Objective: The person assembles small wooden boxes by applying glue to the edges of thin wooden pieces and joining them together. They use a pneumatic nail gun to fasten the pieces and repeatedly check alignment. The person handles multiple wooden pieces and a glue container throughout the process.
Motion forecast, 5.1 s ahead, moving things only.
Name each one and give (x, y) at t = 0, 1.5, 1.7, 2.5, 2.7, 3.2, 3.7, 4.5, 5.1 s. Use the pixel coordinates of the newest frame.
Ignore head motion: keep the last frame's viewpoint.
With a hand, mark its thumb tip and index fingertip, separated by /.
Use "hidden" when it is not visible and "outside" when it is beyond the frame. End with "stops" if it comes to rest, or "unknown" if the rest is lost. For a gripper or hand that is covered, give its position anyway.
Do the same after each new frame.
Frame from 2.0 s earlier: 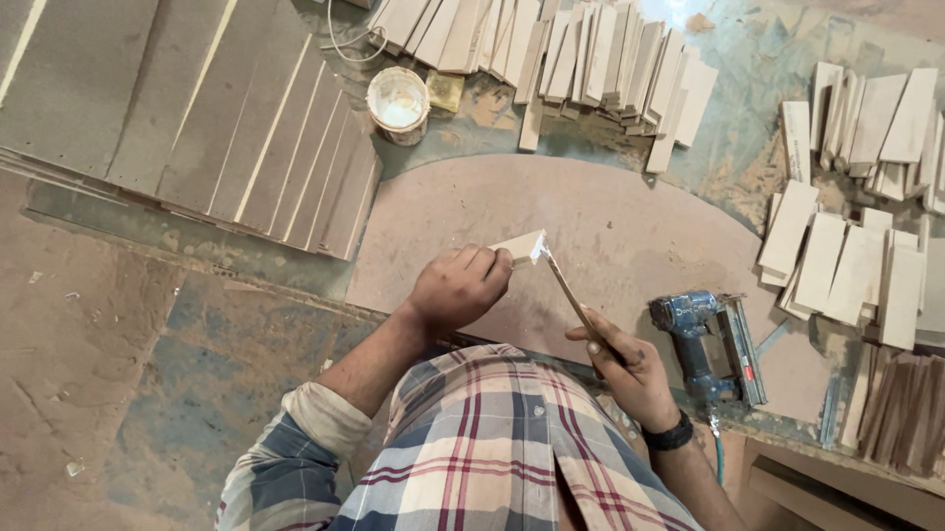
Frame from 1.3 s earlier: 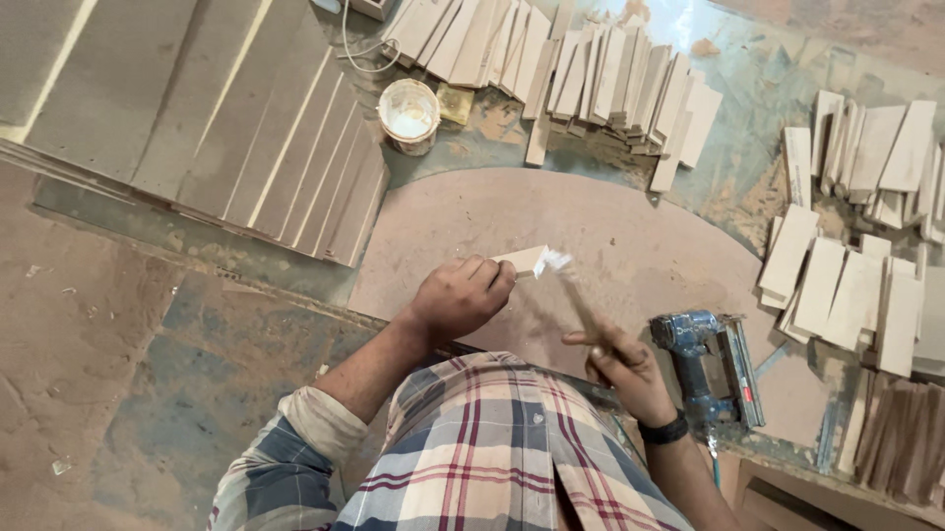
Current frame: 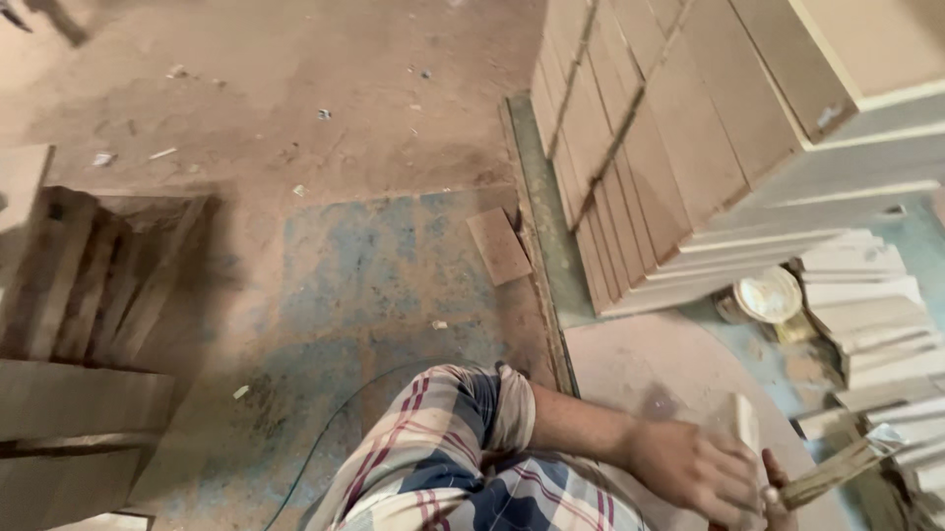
wooden glue spreader stick: (830, 472) outside outside outside outside outside outside (784, 319) (785, 328)
grooved pale wooden strip: (735, 450) (798, 496) (798, 499) (793, 494) (800, 497) (800, 499) (774, 469) (655, 396) outside
grooved pale wooden strip: (749, 442) (792, 482) (791, 485) (783, 479) (791, 483) (791, 487) (765, 461) (658, 396) outside
left hand: (731, 505)/(757, 518) (783, 516)/(822, 513) (781, 517)/(820, 514) (769, 507)/(810, 502) (773, 511)/(813, 506) (774, 513)/(808, 505) (758, 488)/(789, 472) (644, 409)/(658, 400) outside
right hand: (767, 452)/(790, 429) outside outside outside outside outside outside (759, 358)/(785, 341) outside

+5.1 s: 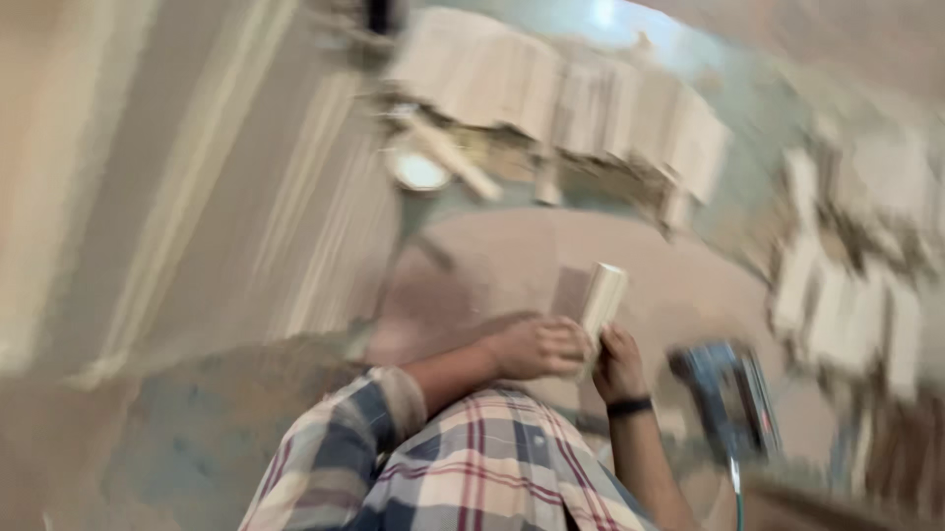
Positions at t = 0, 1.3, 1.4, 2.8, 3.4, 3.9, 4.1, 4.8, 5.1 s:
grooved pale wooden strip: (602, 310) (623, 318) (616, 317) (597, 340) stops
grooved pale wooden strip: (594, 305) (486, 294) stops
thin brown MDF panel: hidden hidden hidden (706, 395) (613, 327) stops
left hand: (565, 369)/(569, 367) (608, 342)/(599, 293) (614, 350)/(596, 286) (585, 361)/(577, 358) (564, 325)/(568, 320) (559, 319)/(556, 318) stops
right hand: (612, 327)/(595, 319) (654, 386)/(653, 373) (678, 414)/(678, 398) (751, 448)/(756, 449) (654, 342)/(652, 333) stops

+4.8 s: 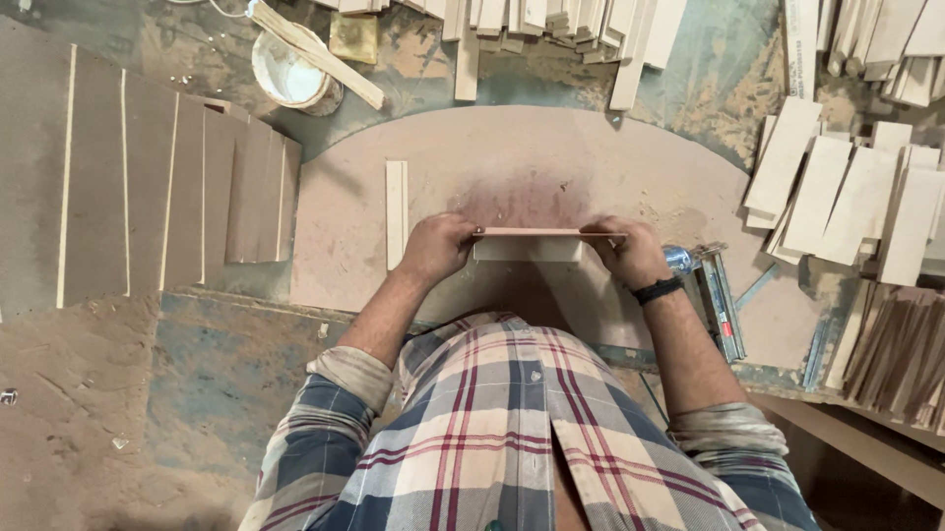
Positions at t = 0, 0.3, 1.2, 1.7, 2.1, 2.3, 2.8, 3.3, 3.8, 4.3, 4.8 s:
grooved pale wooden strip: (397, 214) (397, 214) (486, 251) (537, 255) (530, 234) (529, 235) (530, 235) (529, 234) (526, 234) (553, 239) (549, 245)
left hand: (471, 238)/(479, 233) (475, 235)/(481, 231) (451, 306)/(471, 282) (464, 239)/(471, 233) (477, 230)/(483, 220) (476, 232)/(481, 223) (477, 234)/(481, 226) (478, 234)/(481, 226) (472, 230)/(474, 222) (528, 263)/(536, 229) (533, 264)/(538, 230)
right hand: (589, 238)/(584, 231) (589, 239)/(580, 230) (590, 309)/(596, 303) (600, 282)/(567, 257) (585, 259)/(547, 234) (583, 258)/(544, 234) (583, 260)/(544, 236) (577, 256)/(544, 236) (574, 257)/(545, 239) (614, 257)/(637, 210) (644, 320)/(692, 285)

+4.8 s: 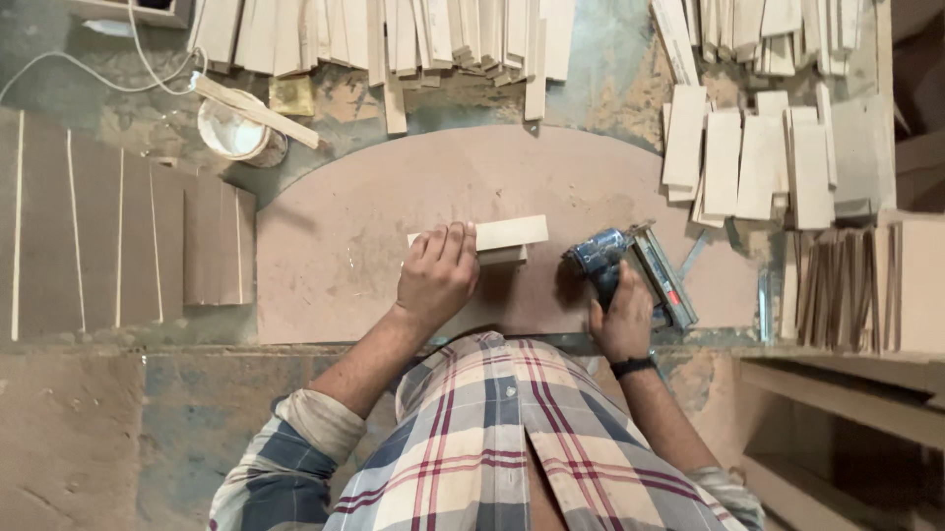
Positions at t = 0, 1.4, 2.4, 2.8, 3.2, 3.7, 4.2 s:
grooved wooden side piece: hidden hidden (328, 145) (293, 224) (343, 250) (381, 273) (388, 258)
grooved wooden side piece: hidden hidden hidden hidden (644, 177) (581, 258) (565, 226)
left hand: (468, 255)/(466, 223) (391, 123)/(373, 102) (335, 205)/(342, 173) (340, 229)/(322, 218) (361, 257)/(356, 243) (413, 277)/(400, 253) (419, 265)/(407, 236)
right hand: (596, 300)/(627, 258) (543, 135)/(569, 103) unknown

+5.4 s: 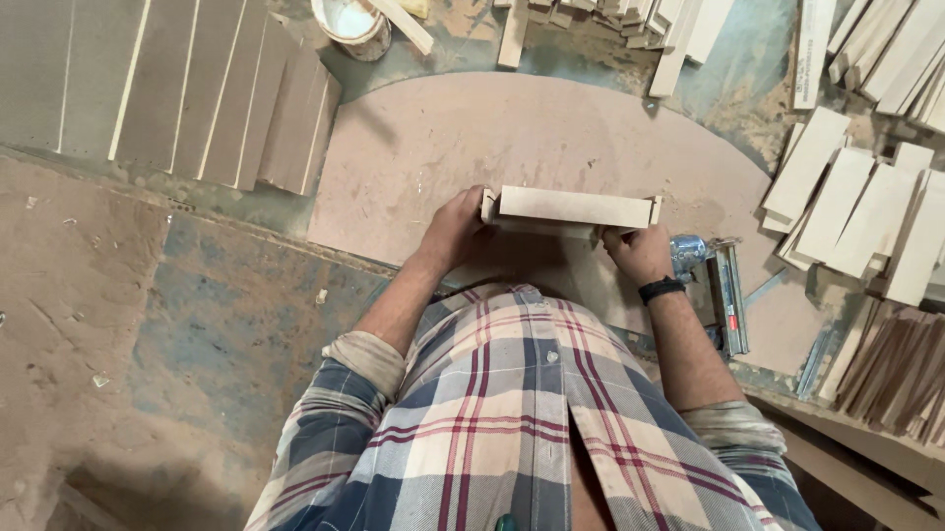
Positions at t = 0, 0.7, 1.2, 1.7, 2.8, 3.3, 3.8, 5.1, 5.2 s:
grooved pale wooden strip: (574, 207) (577, 198) (573, 203) (573, 207) (570, 201) (567, 202) (613, 206) (594, 202) (594, 202)
grooved wooden side piece: (489, 207) (497, 192) (494, 195) (496, 197) (494, 190) (492, 190) (519, 196) (505, 197) (504, 196)
grooved wooden side piece: (647, 215) (645, 218) (644, 223) (651, 236) (653, 235) (645, 250) (639, 247) stops
left hand: (497, 226)/(493, 188) (509, 208)/(507, 163) (491, 204)/(504, 171) (483, 136)/(504, 134) (494, 190)/(504, 185) (495, 194)/(509, 180) (517, 210)/(509, 176) (506, 207)/(510, 167) (505, 209)/(508, 168)
right hand: (606, 227)/(604, 229) (596, 228)/(600, 230) (600, 239)/(603, 237) (689, 182)/(646, 176) (618, 232)/(629, 212) (616, 245)/(616, 230) (611, 243)/(612, 234) (620, 250)/(611, 232) (619, 250)/(611, 232)

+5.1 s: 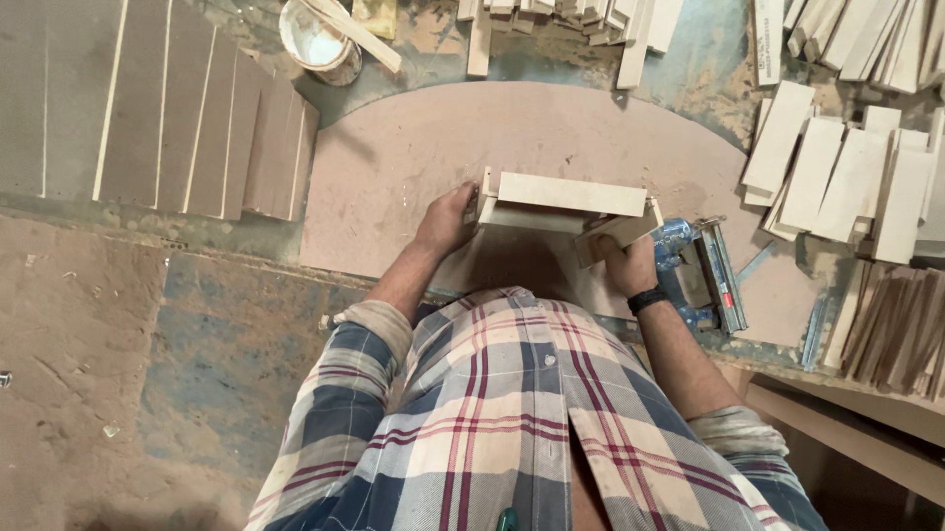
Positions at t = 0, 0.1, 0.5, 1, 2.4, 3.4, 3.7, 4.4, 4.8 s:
grooved pale wooden strip: (573, 195) (573, 195) (551, 189) (553, 190) (556, 189) (562, 182) (562, 187) stops
grooved wooden side piece: (620, 233) (618, 233) (606, 232) (612, 232) (609, 234) (602, 231) (602, 238) (636, 212) (625, 207)
right hand: (603, 237)/(593, 221) (603, 237)/(593, 221) (587, 235)/(582, 214) (592, 230)/(585, 214) (585, 234)/(577, 224) (573, 226)/(569, 208) (580, 238)/(575, 219) (598, 213)/(598, 211) (582, 225)/(577, 216)

